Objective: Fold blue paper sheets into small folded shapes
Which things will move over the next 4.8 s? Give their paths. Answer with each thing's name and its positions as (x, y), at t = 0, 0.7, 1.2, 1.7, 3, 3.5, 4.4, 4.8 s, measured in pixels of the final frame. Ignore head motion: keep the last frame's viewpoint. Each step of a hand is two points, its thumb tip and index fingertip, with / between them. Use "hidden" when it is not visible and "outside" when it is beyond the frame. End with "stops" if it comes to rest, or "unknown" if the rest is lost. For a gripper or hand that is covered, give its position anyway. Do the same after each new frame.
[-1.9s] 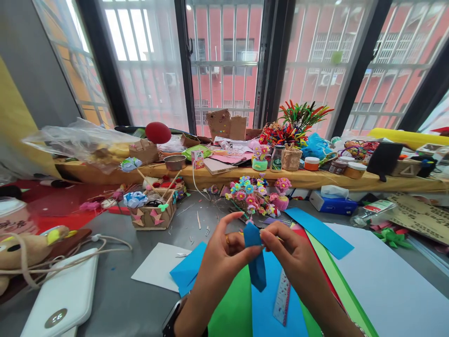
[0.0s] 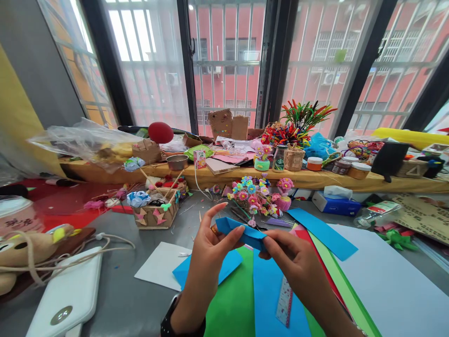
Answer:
small folded blue paper strip: (243, 234) (247, 236) (250, 237) (250, 237) (246, 244) (254, 245) stops
left hand: (246, 226)/(226, 206) (252, 231)/(231, 211) (249, 230)/(230, 211) (252, 231)/(233, 213) (256, 237)/(244, 213) (249, 235)/(248, 229) (255, 236)/(255, 239) (259, 241)/(258, 238)
right hand: (263, 239)/(255, 241) (270, 233)/(258, 232) (272, 234)/(269, 240) (270, 233)/(266, 240) (262, 242)/(259, 248) (271, 233)/(270, 244) (278, 244)/(263, 243) (278, 245)/(264, 230)

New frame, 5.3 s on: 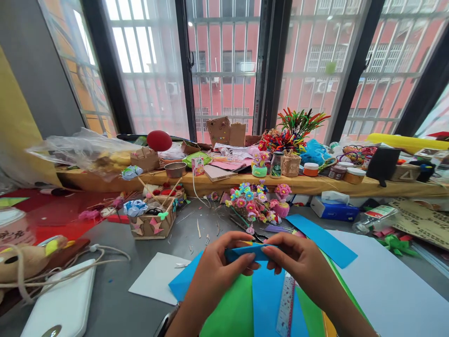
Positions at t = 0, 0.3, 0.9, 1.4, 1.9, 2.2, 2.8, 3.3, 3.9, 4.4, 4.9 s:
small folded blue paper strip: (251, 253) (252, 252) (252, 251) (255, 253) (253, 251) (254, 251) (253, 258) (256, 252) (250, 241) (244, 247) (231, 241)
left hand: (257, 254)/(252, 240) (256, 247)/(250, 245) (250, 246)/(248, 247) (248, 254)/(256, 253) (242, 244)/(246, 247) (239, 240)/(245, 250) (245, 252)/(250, 257) (241, 245)/(242, 252) (244, 237)/(243, 238) (252, 244)/(250, 247) (232, 231)/(228, 234)
right hand: (262, 248)/(261, 252) (262, 249)/(261, 253) (261, 247)/(260, 252) (262, 256)/(259, 259) (265, 244)/(263, 253) (267, 242)/(263, 251) (261, 251)/(253, 258) (268, 244)/(259, 249) (267, 241)/(259, 243) (252, 256)/(252, 273) (264, 240)/(261, 258)

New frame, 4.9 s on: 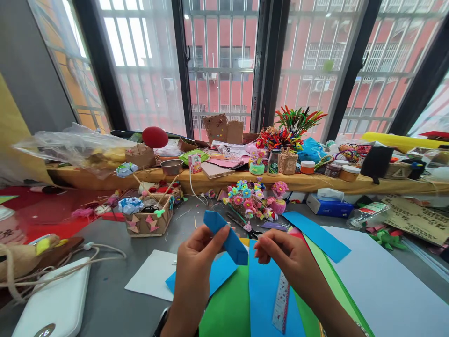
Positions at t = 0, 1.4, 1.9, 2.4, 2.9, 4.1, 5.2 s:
small folded blue paper strip: (227, 238) (248, 243) (246, 244) (244, 244) (248, 245) stops
left hand: (228, 228)/(223, 230) (246, 234)/(251, 253) (245, 235)/(249, 252) (240, 232)/(243, 250) (239, 233)/(243, 239) (239, 251)/(241, 253) (242, 255)/(243, 242)
right hand: (259, 236)/(256, 253) (260, 245)/(254, 245) (260, 246)/(247, 240) (253, 253)/(246, 236) (258, 256)/(249, 238) (266, 255)/(263, 257) (269, 251)/(266, 249)

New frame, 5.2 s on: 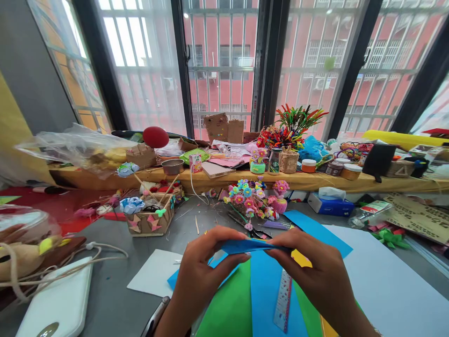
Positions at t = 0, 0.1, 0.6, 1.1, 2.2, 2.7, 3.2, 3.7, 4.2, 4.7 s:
small folded blue paper strip: (251, 246) (251, 247) (253, 241) (254, 243) (253, 241) (271, 285) (288, 326) (268, 298) (253, 275) (249, 265)
wide blue paper sheet: (268, 300) (268, 300) (268, 300) (268, 300) (268, 300) (268, 300) (274, 290) (259, 277) (246, 261) (246, 261)
small patterned ruler: (283, 300) (283, 300) (283, 300) (283, 300) (283, 300) (283, 300) (288, 291) (269, 268) (251, 252) (250, 250)
yellow paper sheet: (302, 261) (302, 261) (302, 261) (302, 261) (302, 261) (302, 261) (322, 298) (335, 320) (330, 320) (335, 317)
left hand: (245, 255)/(245, 241) (242, 255)/(244, 244) (237, 243)/(234, 236) (238, 248)/(240, 252) (245, 246)/(247, 236) unknown
right hand: (272, 251)/(268, 248) (270, 252)/(268, 249) (275, 246)/(275, 231) (280, 247)/(276, 252) (268, 240)/(272, 234) (289, 222)/(284, 228) unknown

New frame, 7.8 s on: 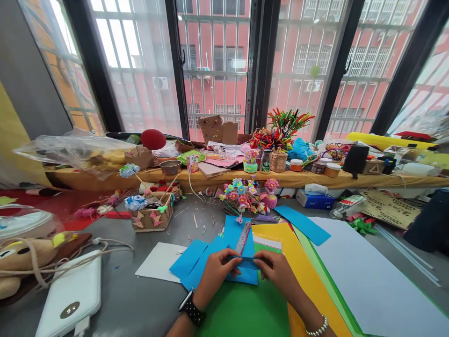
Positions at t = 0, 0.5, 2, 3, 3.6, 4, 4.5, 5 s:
small folded blue paper strip: (245, 262) (244, 265) (239, 264) (236, 264) (236, 262) (241, 268) (240, 282) (243, 265)
left hand: (243, 258)/(242, 259) (244, 258)/(242, 264) (239, 252)/(239, 261) (243, 268)/(242, 266) (242, 260)/(240, 262) (246, 264)/(242, 268) (247, 265)/(232, 279) (243, 265)/(242, 268)
right hand: (253, 260)/(250, 264) (253, 264)/(247, 263) (241, 272)/(245, 277) (242, 278)/(251, 288) (246, 268)/(249, 281) (243, 273)/(248, 279) (247, 264)/(250, 272) (253, 260)/(256, 263)

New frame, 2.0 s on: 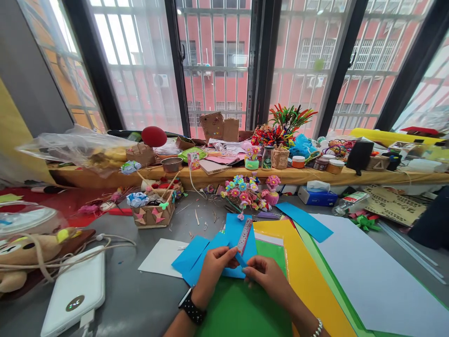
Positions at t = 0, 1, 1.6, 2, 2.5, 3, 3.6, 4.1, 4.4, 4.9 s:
small folded blue paper strip: (240, 260) (237, 260) (237, 258) (242, 263) (241, 278) (245, 261) (242, 261) (244, 262) (245, 267) (247, 269)
left hand: (240, 248)/(240, 257) (244, 264)/(243, 262) (243, 256)/(242, 258) (247, 260)/(243, 263) (248, 261)/(233, 274) (245, 261)/(244, 264) (244, 259)/(247, 256) (246, 263)/(246, 260) (246, 266)/(248, 264) (243, 266)/(246, 266)
right hand: (242, 268)/(246, 273) (243, 274)/(252, 284) (247, 263)/(250, 276) (244, 268)/(249, 275) (249, 259)/(251, 268) (254, 256)/(258, 259) (254, 257)/(250, 256) (251, 261)/(250, 260) (249, 263)/(249, 261) (250, 265)/(246, 268)

